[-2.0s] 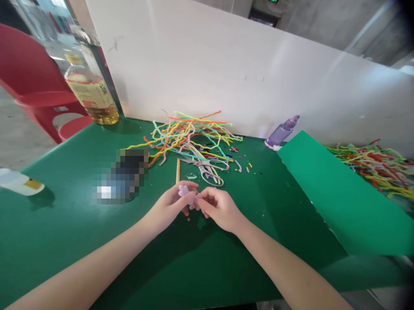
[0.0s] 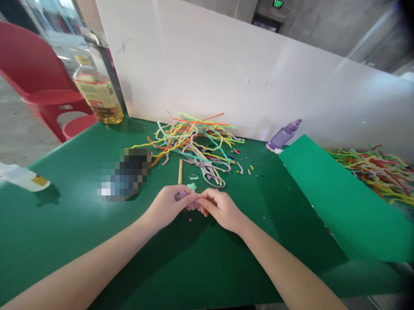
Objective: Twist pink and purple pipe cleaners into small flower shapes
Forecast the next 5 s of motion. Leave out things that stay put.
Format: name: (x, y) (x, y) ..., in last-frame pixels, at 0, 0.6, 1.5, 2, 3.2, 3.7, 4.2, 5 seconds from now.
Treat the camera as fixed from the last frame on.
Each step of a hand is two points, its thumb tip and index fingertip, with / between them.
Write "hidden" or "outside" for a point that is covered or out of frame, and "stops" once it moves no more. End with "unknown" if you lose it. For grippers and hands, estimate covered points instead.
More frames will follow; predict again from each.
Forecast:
pink-purple pipe cleaner flower: (191, 201) (191, 196) (193, 196) (195, 195) (198, 188) (197, 191) (199, 192) (193, 191)
left hand: (199, 195)/(196, 204) (191, 182)/(198, 178) (199, 196)/(197, 196) (198, 190)/(199, 200) (201, 199)/(199, 198) (200, 195)/(199, 201) (201, 199)/(199, 207) (202, 203)/(200, 203)
right hand: (201, 200)/(199, 206) (205, 197)/(202, 203) (201, 202)/(196, 200) (201, 197)/(199, 199) (203, 194)/(199, 197) (202, 198)/(202, 196) (203, 197)/(202, 200) (201, 197)/(197, 197)

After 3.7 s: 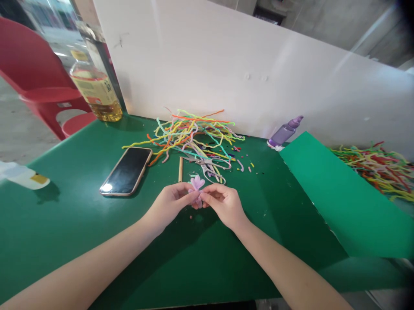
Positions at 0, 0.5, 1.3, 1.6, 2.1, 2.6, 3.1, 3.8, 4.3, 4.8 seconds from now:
pink-purple pipe cleaner flower: (197, 189) (200, 190) (193, 189) (196, 189) (194, 192) (197, 193) (198, 194) (199, 194) (198, 195) (197, 198)

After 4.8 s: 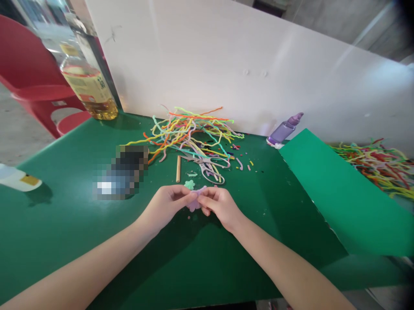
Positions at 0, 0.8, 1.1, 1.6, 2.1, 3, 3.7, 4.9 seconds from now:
left hand: (197, 195)/(195, 206) (200, 199)/(200, 199) (200, 201)/(199, 196) (200, 203)/(197, 214) (200, 200)/(200, 208) (193, 187)/(193, 186) (196, 195)/(199, 195) (184, 182)/(187, 182)
right hand: (198, 197)/(199, 202) (201, 194)/(203, 198) (201, 196)/(204, 200) (200, 201)/(204, 204) (201, 193)/(204, 200) (212, 180)/(210, 180) (208, 185)/(210, 180) (206, 191)/(202, 189)

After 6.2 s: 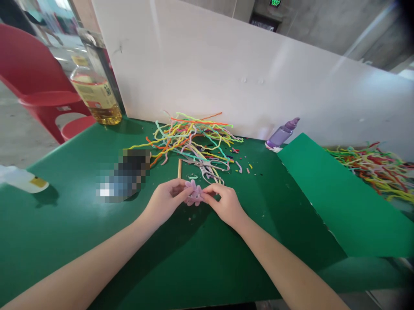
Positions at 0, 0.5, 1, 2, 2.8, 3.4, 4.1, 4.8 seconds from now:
long pale pink-lilac pipe cleaner: hidden hidden hidden hidden (187, 139) (187, 135) (207, 147) (210, 151)
left hand: (195, 188)/(195, 190) (186, 183)/(187, 178) (187, 187)/(190, 182) (206, 227)/(209, 197) (203, 217)/(203, 220) (171, 174)/(175, 195) (173, 170)/(178, 188) (167, 169)/(171, 183)
right hand: (203, 195)/(201, 196) (205, 192)/(205, 192) (204, 195)/(202, 193) (210, 187)/(204, 186) (187, 148)/(184, 141) (189, 143)/(186, 135) (210, 158)/(213, 156) (218, 163)/(211, 159)

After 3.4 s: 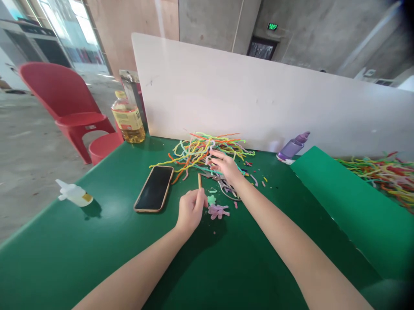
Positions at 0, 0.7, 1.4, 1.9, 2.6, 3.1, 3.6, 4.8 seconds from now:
long pale pink-lilac pipe cleaner: (210, 153) (228, 163) (230, 166) (236, 155) (208, 161) (209, 207) (204, 191) (210, 186)
left hand: (202, 190)/(206, 209) (203, 186)/(207, 202) (197, 185)/(200, 198) (198, 186)/(202, 200) (205, 187)/(209, 188) (201, 185)/(206, 189) (214, 195)/(214, 184) (210, 190)/(215, 208)
right hand: (212, 160)/(209, 152) (232, 174)/(233, 171) (238, 178)/(231, 175) (239, 177)/(241, 161) (233, 184)/(230, 170) (224, 194)/(218, 196) (226, 190)/(220, 190) (215, 193)/(212, 185)

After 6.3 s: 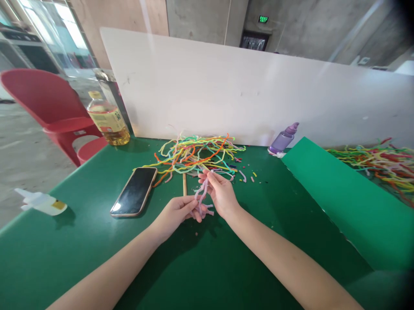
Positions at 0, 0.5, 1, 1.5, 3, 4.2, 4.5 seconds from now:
long pale pink-lilac pipe cleaner: (202, 192) (202, 188) (198, 185) (196, 182) (215, 174) stops
left hand: (199, 200)/(206, 207) (193, 194)/(198, 201) (186, 189)/(187, 199) (183, 186)/(181, 190) (184, 188)/(184, 188) (186, 193)/(189, 193) (187, 194)/(190, 195)
right hand: (209, 174)/(205, 172) (215, 171)/(216, 161) (213, 170)/(214, 169) (212, 171)/(213, 172) (226, 161)/(233, 164) (216, 140)/(210, 134) (211, 134)/(210, 134)

